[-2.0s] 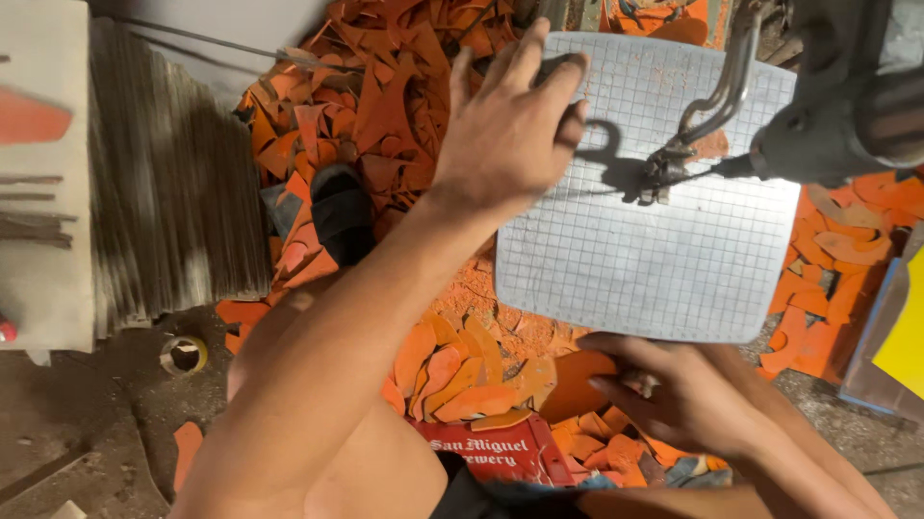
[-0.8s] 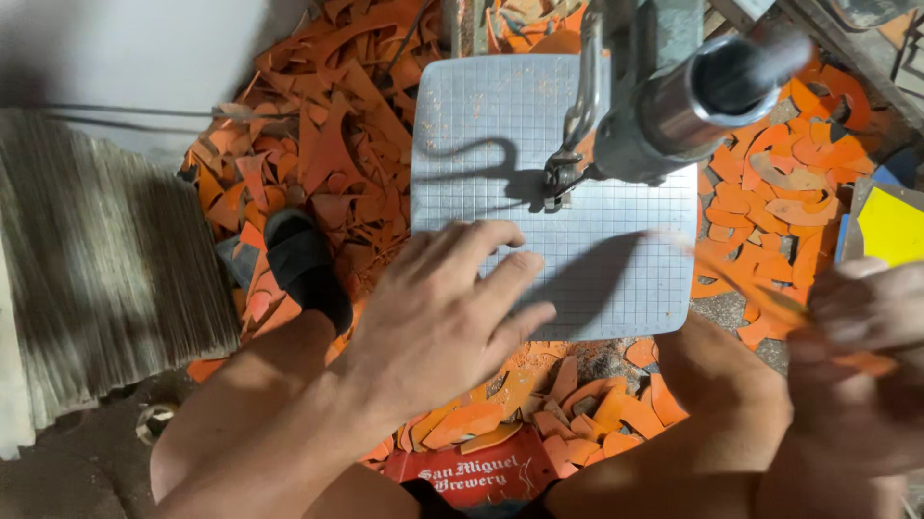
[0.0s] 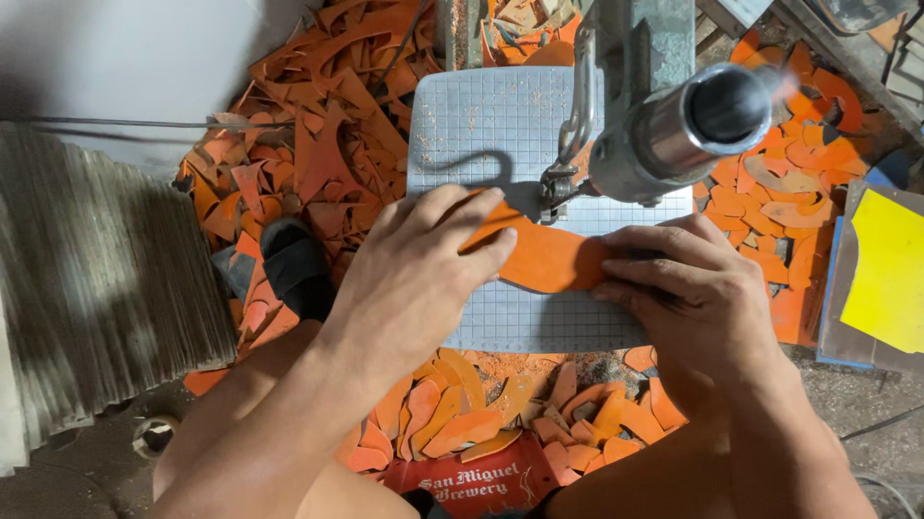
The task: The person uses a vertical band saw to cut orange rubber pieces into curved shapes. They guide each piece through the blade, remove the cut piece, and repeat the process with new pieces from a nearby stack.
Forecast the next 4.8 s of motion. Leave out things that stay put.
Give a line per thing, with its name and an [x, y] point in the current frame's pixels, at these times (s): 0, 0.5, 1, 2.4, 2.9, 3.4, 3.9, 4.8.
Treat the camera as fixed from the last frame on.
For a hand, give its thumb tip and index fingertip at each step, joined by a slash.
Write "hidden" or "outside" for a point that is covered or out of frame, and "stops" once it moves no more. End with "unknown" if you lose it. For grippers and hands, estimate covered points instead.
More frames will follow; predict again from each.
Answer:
curved orange rubber piece: [541, 254] [534, 241] [550, 238] [551, 217] [550, 224] [552, 204] [548, 184] [532, 165]
teardrop-shaped orange rubber offcut: hidden hidden hidden [558, 119] [558, 119] [523, 101] [498, 94] [465, 86]
left hand: [464, 258]/[503, 238] [460, 242]/[504, 231] [490, 264]/[503, 237] [525, 304]/[515, 233] [529, 307]/[521, 257] [554, 301]/[542, 251] [572, 292]/[555, 242] [524, 273]/[528, 220]
right hand: [610, 295]/[611, 263] [599, 282]/[604, 258] [619, 249]/[634, 220] [615, 209]/[628, 179] [581, 266]/[591, 217] [594, 247]/[594, 202] [605, 230]/[594, 205] [567, 268]/[589, 225]

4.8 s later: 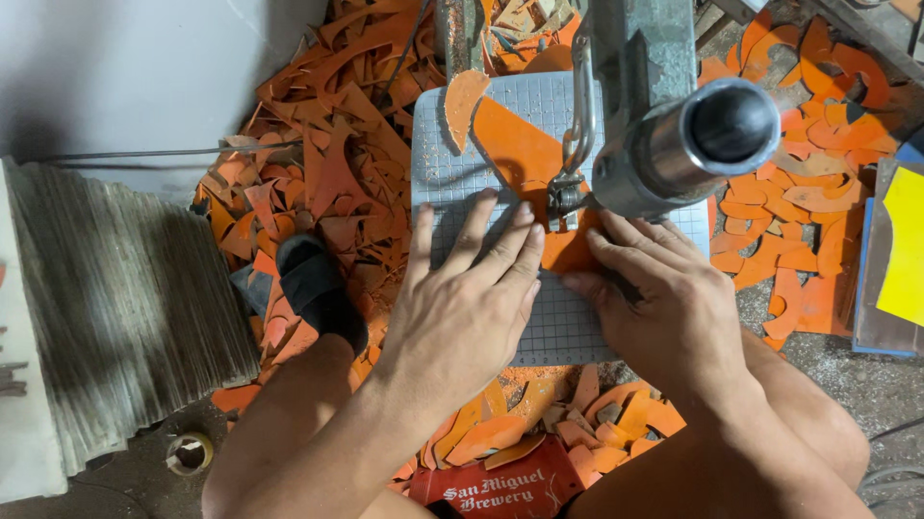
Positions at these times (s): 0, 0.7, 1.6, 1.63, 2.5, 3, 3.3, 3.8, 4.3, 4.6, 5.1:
curved orange rubber piece: [534, 176] [520, 165] [512, 148] [512, 147] [531, 75] hidden hidden hidden hidden hidden hidden
curved orange rubber piece: hidden hidden hidden hidden hidden hidden hidden [563, 380] [683, 321] [669, 275] [601, 291]
teardrop-shaped orange rubber offcut: [462, 104] [431, 97] hidden hidden hidden hidden hidden hidden hidden hidden hidden
small orange rubber offcut: hidden hidden hidden hidden [525, 163] [370, 190] hidden hidden hidden hidden hidden
left hand: [532, 285]/[534, 231] [537, 274]/[531, 219] [538, 252]/[528, 206] [538, 251]/[527, 205] [503, 208]/[514, 199] [350, 215]/[329, 188] [254, 215]/[197, 184] [352, 214]/[305, 181] [376, 225]/[361, 217] [448, 260]/[425, 245] [571, 374]/[542, 263]
right hand: [576, 277]/[596, 232] [591, 251]/[607, 210] [592, 217]/[605, 193] [594, 215]/[604, 192] [638, 146]/[658, 139] [701, 267]/[714, 256] [637, 310]/[641, 294] [621, 352]/[601, 329] [706, 358]/[713, 323] [684, 331]/[713, 300] [766, 322]/[774, 323]

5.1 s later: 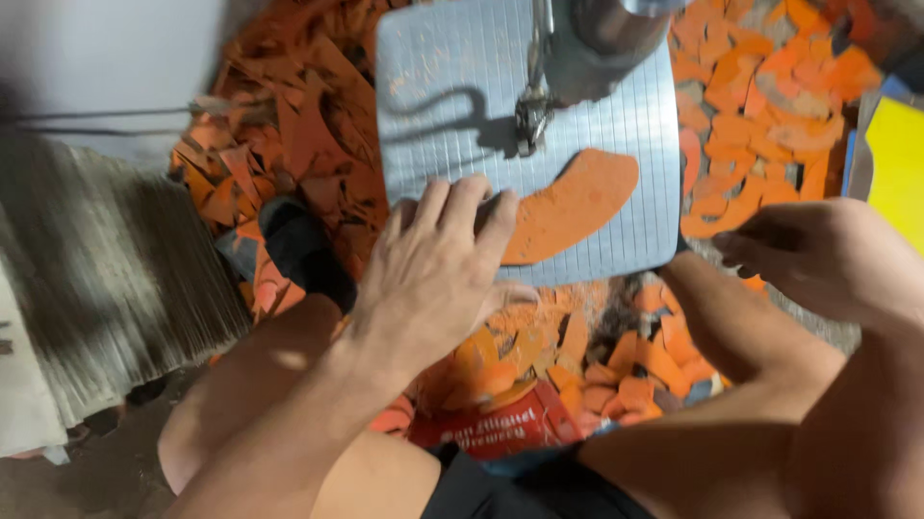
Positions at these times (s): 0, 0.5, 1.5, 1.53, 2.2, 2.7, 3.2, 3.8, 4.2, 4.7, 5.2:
curved orange rubber piece: [566, 211] [444, 389] hidden hidden hidden hidden hidden hidden hidden hidden hidden
curved orange rubber piece: hidden hidden [644, 212] [619, 212] [547, 193] [546, 187] [535, 184] [526, 177] [523, 168] [533, 179] [528, 170]
left hand: [541, 297]/[507, 187] [402, 398]/[412, 374] [506, 272]/[496, 258] [511, 274]/[501, 253] [491, 239]/[499, 209] [485, 230]/[501, 199] [477, 201]/[472, 182] [467, 160]/[438, 106] [471, 113]/[432, 73] [538, 239]/[482, 164] [521, 203]/[475, 134]
right hand: [739, 253]/[748, 256] [595, 304]/[597, 296] [600, 305]/[583, 292] [588, 306]/[572, 291] [613, 208]/[600, 157] [614, 195]/[605, 145] [595, 204]/[597, 158] [550, 221]/[586, 192] [538, 221]/[579, 202] [598, 247]/[592, 209] [570, 258]/[576, 210]

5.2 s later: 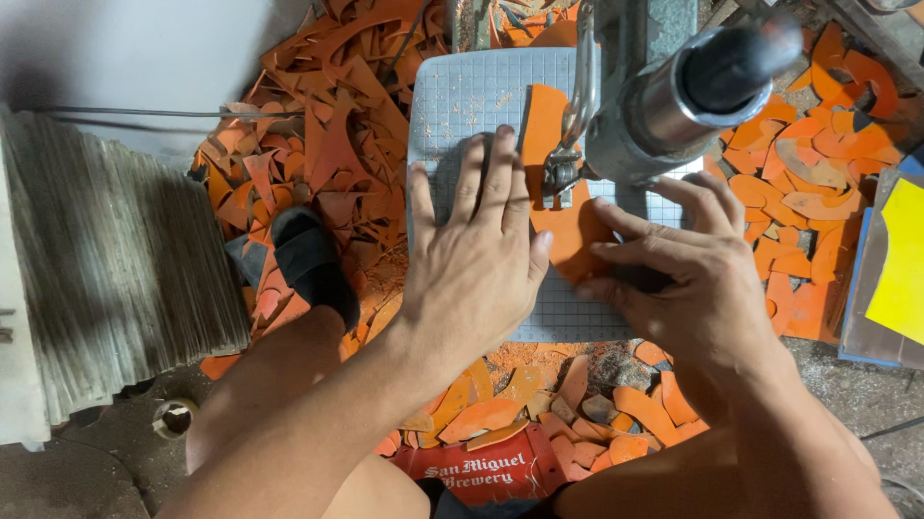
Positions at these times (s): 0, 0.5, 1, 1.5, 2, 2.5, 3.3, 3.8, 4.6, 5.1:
curved orange rubber piece: [556, 202] [558, 210] [551, 192] [545, 178] [541, 165] [548, 149] [568, 129] [554, 79] hidden hidden
teardrop-shaped orange rubber offcut: hidden hidden hidden hidden hidden hidden hidden [570, 219] [533, 269] [533, 269]
left hand: [545, 233]/[507, 159] [522, 199]/[529, 129] [523, 167]/[551, 89] [560, 271]/[507, 197] [533, 229]/[513, 176] [522, 201]/[514, 171] [524, 171]/[545, 141] [514, 121]/[522, 95] [339, 164]/[326, 144] [316, 214]/[304, 201]
right hand: [589, 294]/[600, 247] [537, 287]/[571, 243] [519, 261]/[563, 232] [592, 242]/[594, 180] [576, 233]/[583, 179] [573, 224]/[585, 176] [579, 207]/[591, 188] [612, 189]/[610, 157] [516, 301]/[513, 261] [403, 349]/[395, 309]

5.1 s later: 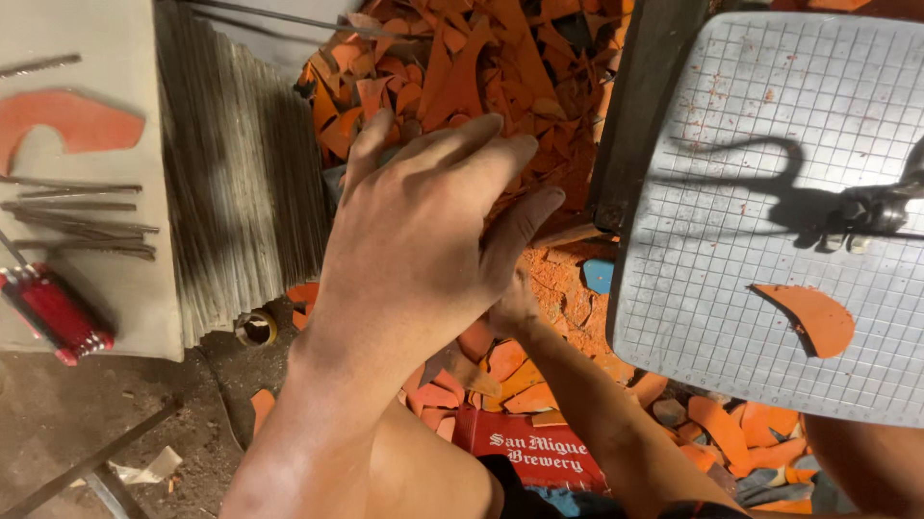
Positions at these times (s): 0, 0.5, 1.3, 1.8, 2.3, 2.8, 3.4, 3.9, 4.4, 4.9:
curved orange rubber piece: hidden hidden [553, 407] outside [828, 315] [805, 259] [797, 256] [799, 250] [811, 245] [815, 243]
teardrop-shaped orange rubber offcut: [814, 316] [814, 316] [814, 316] [839, 311] hidden hidden hidden hidden hidden hidden
left hand: [544, 202]/[517, 178] [587, 239]/[559, 197] [637, 214]/[600, 185] [820, 386]/[853, 320] [792, 366]/[803, 286] [741, 270]/[749, 217] [720, 253]/[732, 207] [720, 247]/[734, 197] [736, 246]/[733, 212] [772, 278]/[754, 210]
right hand: [477, 318]/[473, 275] [529, 314]/[535, 273] [591, 390]/[584, 385] outside [899, 344]/[914, 296] [868, 328]/[894, 307] [853, 308]/[888, 289] [861, 310]/[893, 285] [903, 269]/outside outside

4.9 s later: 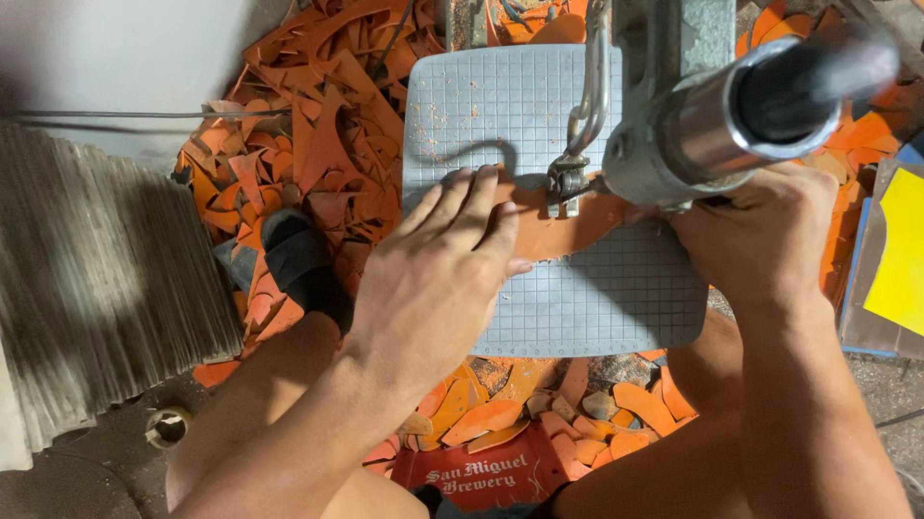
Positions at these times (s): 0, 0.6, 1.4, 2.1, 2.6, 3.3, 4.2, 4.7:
curved orange rubber piece: [560, 225] [566, 226] [548, 232] [552, 183] [550, 163] [541, 151] [526, 132] [522, 126]
left hand: [522, 260]/[503, 207] [562, 269]/[527, 224] [518, 299]/[514, 246] [552, 290]/[539, 236] [566, 278]/[551, 217] [540, 276]/[532, 211] [534, 234]/[520, 226] [547, 224]/[521, 196]
right hand: [648, 186]/[664, 176] [673, 152]/[712, 130] [583, 269]/[592, 227] [597, 240]/[599, 193] [611, 225]/[608, 201] [577, 267]/[610, 229] [589, 234]/[600, 197] [593, 213]/[609, 183]

